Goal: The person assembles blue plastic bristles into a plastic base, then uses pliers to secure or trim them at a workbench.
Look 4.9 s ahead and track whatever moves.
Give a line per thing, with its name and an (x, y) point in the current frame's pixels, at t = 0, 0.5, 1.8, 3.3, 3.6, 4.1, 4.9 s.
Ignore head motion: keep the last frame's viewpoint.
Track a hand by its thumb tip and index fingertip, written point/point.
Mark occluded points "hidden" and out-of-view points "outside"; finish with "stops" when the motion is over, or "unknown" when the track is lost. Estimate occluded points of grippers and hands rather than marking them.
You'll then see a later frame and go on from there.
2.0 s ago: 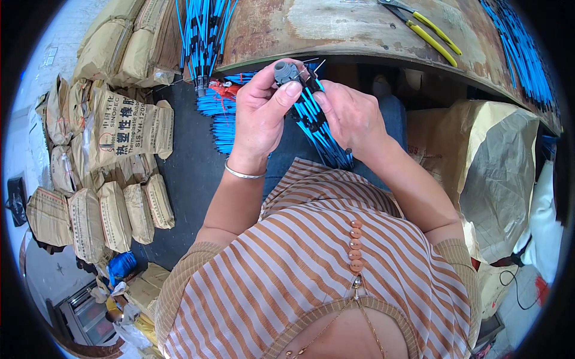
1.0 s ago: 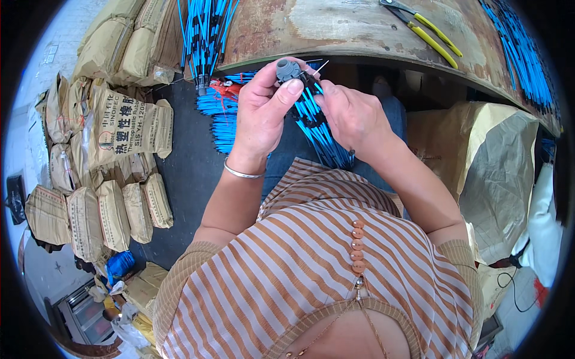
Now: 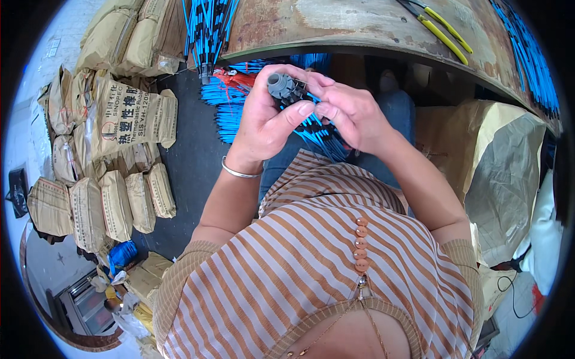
left hand: (314, 105)/(306, 76) (308, 87)/(298, 76) (320, 86)/(306, 69) (324, 89)/(306, 69) (325, 91)/(306, 69) (322, 91)/(307, 69) (318, 79)/(305, 67)

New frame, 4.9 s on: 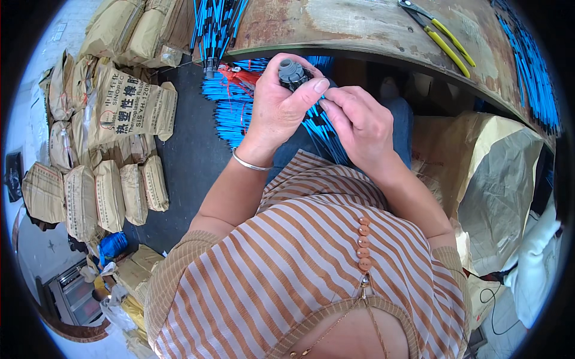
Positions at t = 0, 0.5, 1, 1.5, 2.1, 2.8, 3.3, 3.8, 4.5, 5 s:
blue rib bundle with gray plastic hub: (314, 117) (317, 118) (317, 119) (318, 115) (324, 113) (331, 120) (334, 129) (325, 130) (318, 106) (308, 109)
yellow-handled pliers: (436, 32) (436, 32) (436, 32) (427, 29) (415, 49) (394, 72) (405, 85) (391, 84) (432, 33) (432, 33)
left hand: (324, 81)/(312, 69) (325, 84)/(313, 72) (328, 83)/(316, 72) (330, 82)/(317, 71) (343, 84)/(329, 72) (349, 94)/(333, 68) (353, 108)/(344, 80) (347, 114)/(341, 96) (329, 71)/(320, 64) (317, 70)/(310, 70)
right hand: (328, 105)/(328, 95) (329, 108)/(329, 99) (335, 112)/(329, 100) (429, 35)/(433, 19) (423, 76)/(421, 24) (445, 88)/(383, 49) (456, 99)/(400, 60) (410, 99)/(380, 60) (328, 114)/(332, 98) (317, 106)/(322, 95)

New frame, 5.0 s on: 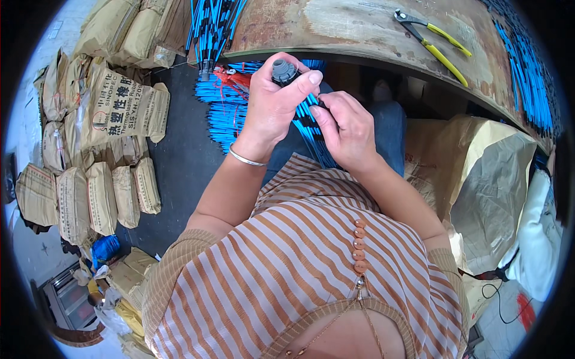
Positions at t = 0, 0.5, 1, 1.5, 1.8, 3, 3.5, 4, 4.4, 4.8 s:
blue rib bundle with gray plastic hub: (305, 113) (308, 109) (304, 118) (302, 121) (297, 127) (303, 133) (306, 132) (307, 129) (309, 126) (325, 125)
left hand: (316, 74)/(308, 74) (319, 75)/(309, 75) (318, 75)/(305, 79) (312, 74)/(300, 82) (307, 91)/(292, 92) (310, 112)/(309, 91) (313, 102)/(300, 96) (320, 97)/(305, 92) (318, 93)/(304, 90) (350, 110)/(344, 86)
right hand: (315, 110)/(320, 99) (305, 115)/(319, 102) (308, 112)/(314, 105) (307, 112)/(313, 106) (306, 123)/(312, 112) (312, 111)/(312, 109) (317, 115)/(320, 110) (316, 141)/(319, 126) (330, 129)/(329, 115) (435, 41)/(437, 21)

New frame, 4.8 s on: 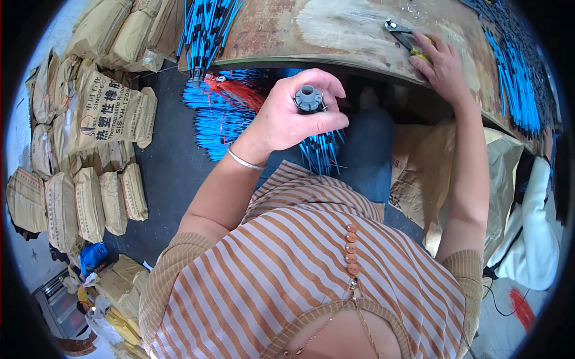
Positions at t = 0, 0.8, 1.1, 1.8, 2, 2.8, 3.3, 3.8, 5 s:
blue rib bundle with gray plastic hub: (317, 136) (322, 144) (319, 143) (321, 135) (324, 140) (324, 144) (327, 143) (326, 140) (317, 129)
yellow-handled pliers: (415, 48) (398, 104) (396, 104) (385, 112) (395, 105) (390, 112) (398, 113) (392, 120) (395, 94)
left hand: (343, 121)/(337, 97) (355, 140)/(351, 105) (355, 140)/(348, 114) (359, 118)/(346, 96) (359, 126)/(351, 99) (360, 141)/(359, 109) (356, 138)/(354, 111) (361, 131)/(355, 104) (343, 100)/(341, 92)
right hand: (426, 51)/(429, 32) (429, 106)/(393, 93) (427, 117)/(391, 96) (413, 126)/(387, 96) (427, 116)/(399, 92) (414, 124)/(389, 105) (427, 123)/(400, 100) (407, 130)/(396, 110) (415, 106)/(404, 75)

